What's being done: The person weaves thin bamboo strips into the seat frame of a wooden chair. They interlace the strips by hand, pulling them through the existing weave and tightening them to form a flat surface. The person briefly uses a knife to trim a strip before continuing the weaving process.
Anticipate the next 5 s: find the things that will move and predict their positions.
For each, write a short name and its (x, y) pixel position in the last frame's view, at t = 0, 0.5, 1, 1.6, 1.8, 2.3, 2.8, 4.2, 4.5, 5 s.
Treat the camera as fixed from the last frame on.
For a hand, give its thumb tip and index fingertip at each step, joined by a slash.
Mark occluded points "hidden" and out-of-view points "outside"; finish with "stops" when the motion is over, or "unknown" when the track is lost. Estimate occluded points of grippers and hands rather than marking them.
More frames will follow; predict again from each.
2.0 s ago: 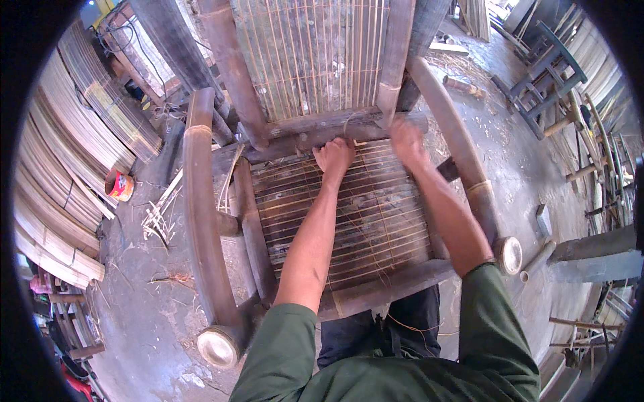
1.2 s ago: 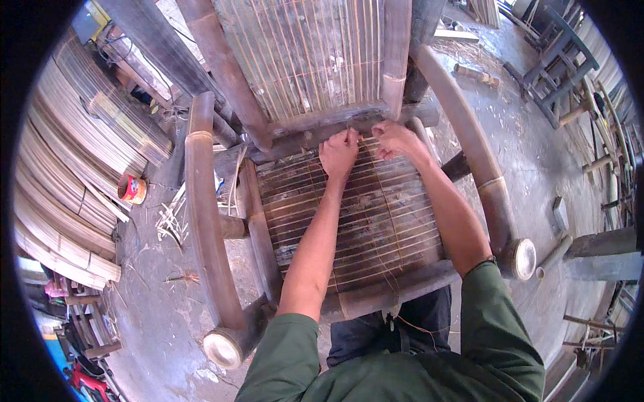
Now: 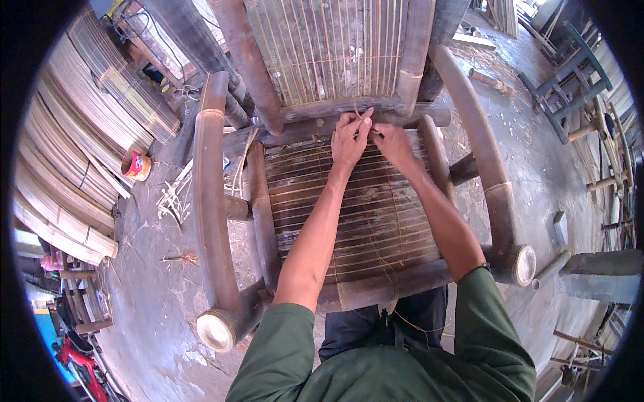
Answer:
thin rattan binding strand: (371, 236) (370, 236) (373, 238) (411, 310) stops
thin rattan binding strand: hidden hidden hidden (335, 161) (340, 161) (329, 120) (324, 122) (381, 102) (392, 98) (370, 133)
left hand: (369, 121)/(372, 114) (370, 131)/(362, 135) (344, 119)/(344, 120) (314, 140)/(309, 145) (313, 140)/(309, 142) (313, 135)/(308, 145) (316, 141)/(310, 147) (323, 141)/(321, 134) (331, 142)/(327, 136) (307, 118)/(302, 124)
right hand: (370, 134)/(374, 129) (389, 104)/(385, 115) (417, 166)/(425, 177) (335, 149)/(342, 147) (330, 148)/(333, 153) (371, 105)/(374, 100) (319, 130)/(322, 140) (452, 53)/(446, 55) (473, 35)/(472, 43) (323, 139)/(327, 132)

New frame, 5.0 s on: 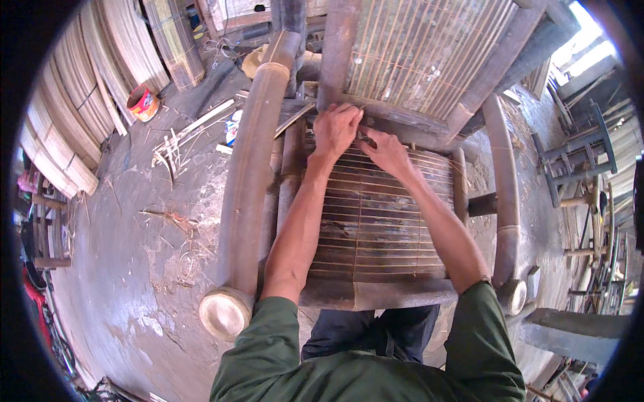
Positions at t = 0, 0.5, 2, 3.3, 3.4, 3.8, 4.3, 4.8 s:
flat bamboo slat: hidden hidden hidden (394, 164) (399, 176) (399, 170) (393, 135) (398, 137)
thin rattan binding strand: (413, 147) (360, 134) hidden hidden hidden hidden hidden hidden
left hand: (361, 112)/(353, 115) (351, 139)/(346, 140) (424, 200)/(430, 181) (402, 155)/(390, 148) (399, 156)/(386, 159) (391, 148)/(376, 157) (397, 125)/(376, 130) (393, 134)/(370, 135)
right hand: (367, 137)/(369, 131) (368, 112)/(366, 120) (421, 353)/(415, 353) (505, 183)/(493, 183) (510, 217)/(498, 215) (494, 213)/(482, 213) (465, 145)/(462, 145) (425, 160)/(444, 143)

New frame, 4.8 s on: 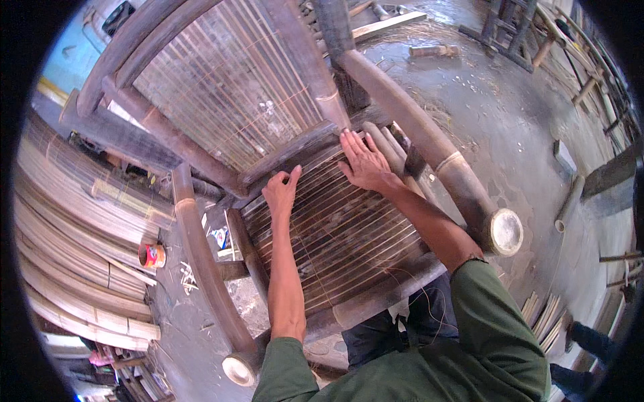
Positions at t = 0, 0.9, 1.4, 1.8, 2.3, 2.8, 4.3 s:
flat bamboo slat: (305, 166) (306, 173) (306, 171) (302, 172) (305, 171) (292, 178) outside
left hand: (299, 168)/(288, 180) (309, 182)/(296, 172) (315, 182)/(295, 174) (313, 182)/(296, 174) (321, 169)/(302, 167) (301, 162)/(294, 177) outside/(197, 400)
right hand: (342, 163)/(346, 135) (344, 162)/(349, 142) (341, 172)/(343, 159) (342, 169)/(341, 154) (346, 164)/(344, 144) (340, 174)/(338, 147) (463, 251)/(494, 218)

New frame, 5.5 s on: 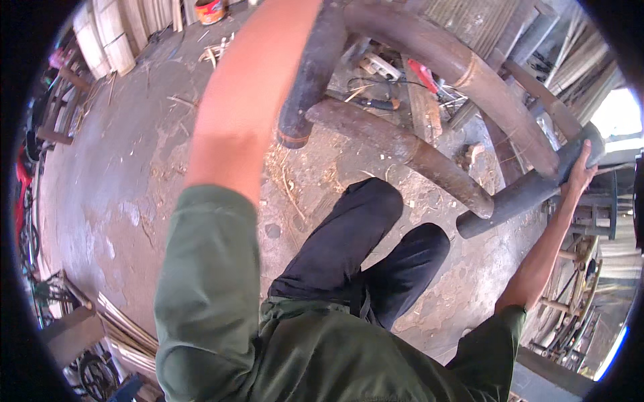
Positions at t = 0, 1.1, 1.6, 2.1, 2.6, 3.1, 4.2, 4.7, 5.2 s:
flat bamboo slat: hidden hidden hidden outside outside (196, 102) (485, 216) (494, 222) (529, 171)
machete with black handle: (370, 103) (345, 107) (387, 200) (410, 293) (444, 312) (525, 261) (601, 226) (605, 230) (591, 184)
right hand: (586, 141)/(590, 150) (362, 120)/(363, 109) (401, 228)/(402, 218) (397, 318)/(402, 317) (416, 323)/(411, 327) (493, 274)/(483, 280) (563, 252)/(561, 238) (582, 242)/(577, 231) (566, 222)/(581, 205)

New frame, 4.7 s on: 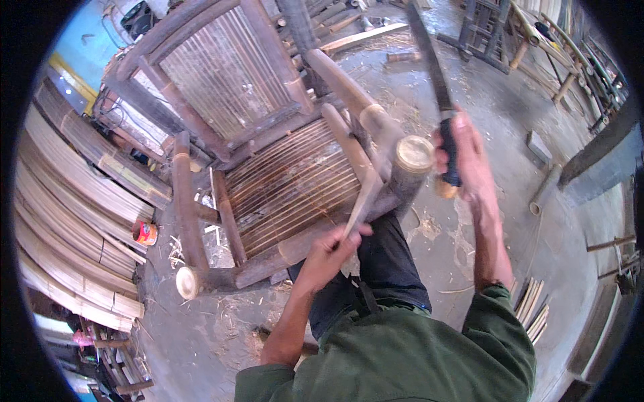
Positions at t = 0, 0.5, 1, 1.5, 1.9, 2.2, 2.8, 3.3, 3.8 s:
flat bamboo slat: (357, 216) (327, 169) (335, 174) (326, 190) (331, 199) (338, 200) (335, 208) (334, 207) (317, 180)
machete with black handle: (439, 90) (378, 92) (322, 171) (330, 119) (364, 79) (336, 129) (361, 100) (436, 72) (303, 177)
left hand: (355, 230)/(362, 223) (320, 138)/(333, 128) (328, 139)/(336, 121) (322, 158)/(332, 137) (327, 177)/(335, 158) (336, 176)/(342, 152) (329, 202)/(335, 174) (327, 211)/(333, 186) (312, 152)/(322, 130)
right hand: (452, 118)/(452, 103) (426, 120)/(418, 91) (380, 165)/(372, 147) (388, 135)/(384, 119) (408, 107)/(408, 98) (389, 131)/(383, 119) (406, 106)/(405, 97) (426, 81)/(428, 76) (367, 166)/(361, 151)

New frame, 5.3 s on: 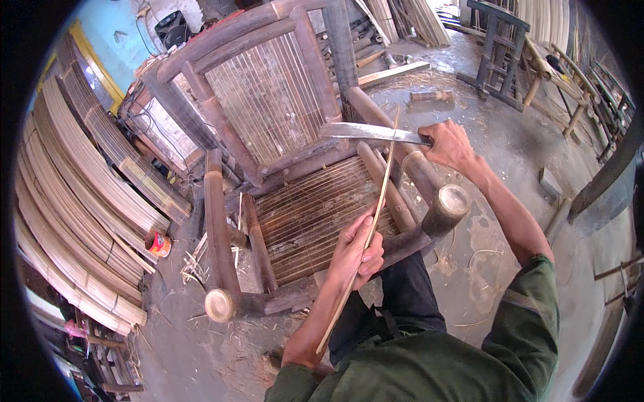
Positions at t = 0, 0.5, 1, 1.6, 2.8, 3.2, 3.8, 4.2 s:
flat bamboo slat: (372, 229) (381, 236) (396, 237) (316, 222) (309, 171) (314, 174) stops
machete with black handle: (382, 133) (409, 104) (416, 137) (485, 227) hidden hidden hidden hidden
left hand: (367, 221)/(381, 202) (369, 247)/(381, 229) (387, 244)/(395, 224) (318, 223)/(326, 218) (308, 169)/(301, 175) (313, 171)/(304, 179) (301, 167)/(298, 180) (311, 177)/(309, 177)
right hand: (427, 143)/(426, 139) (450, 128)/(447, 119) (462, 147)/(461, 142) (486, 236)/(491, 234) (418, 258)/(413, 251) (348, 169)/(354, 150) (344, 174)/(352, 156) (344, 174)/(343, 159)

